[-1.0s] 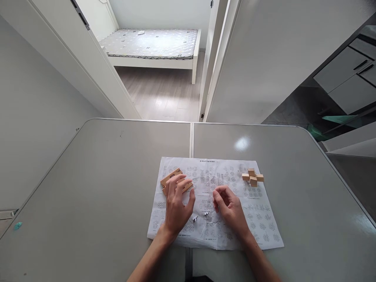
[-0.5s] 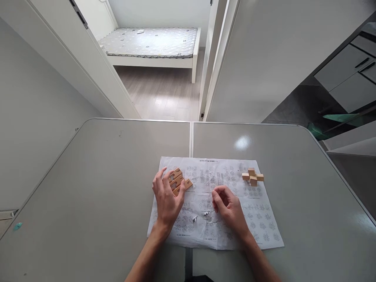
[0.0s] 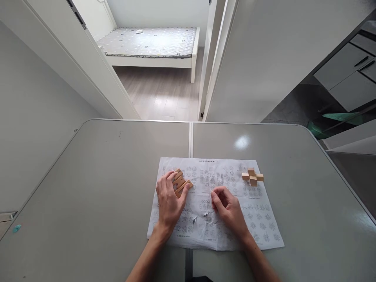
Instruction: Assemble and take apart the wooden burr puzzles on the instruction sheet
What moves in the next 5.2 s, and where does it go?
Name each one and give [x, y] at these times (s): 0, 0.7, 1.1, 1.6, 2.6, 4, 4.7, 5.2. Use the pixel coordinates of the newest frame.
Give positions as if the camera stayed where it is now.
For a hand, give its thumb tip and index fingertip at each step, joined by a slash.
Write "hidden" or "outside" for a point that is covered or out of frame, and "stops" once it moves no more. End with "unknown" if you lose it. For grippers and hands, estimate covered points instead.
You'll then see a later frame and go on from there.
wooden slat with C-shaped notch: [173, 176] [184, 185] [187, 186] [188, 185] [200, 187] [199, 188] [202, 189] [199, 183]
notched wooden slat: [177, 183] [186, 193] [188, 194] [190, 197] stops
wooden slat with closed slot: [183, 189] [192, 202] [194, 202] [196, 208] [215, 181] [211, 185] [200, 196] [196, 189]
left hand: [186, 183]/[179, 174] [181, 183]/[178, 181] [183, 183]/[178, 186] [183, 184]/[183, 188] [196, 192]/[200, 187] [195, 191]/[194, 197] [196, 193]/[194, 198] [193, 189]/[193, 194]
right hand: [211, 193]/[212, 198] [202, 204]/[202, 195] [200, 205]/[200, 194] [197, 213]/[202, 208] [219, 192]/[211, 183] [215, 198]/[212, 191] [207, 204]/[200, 197] [204, 204]/[202, 195]

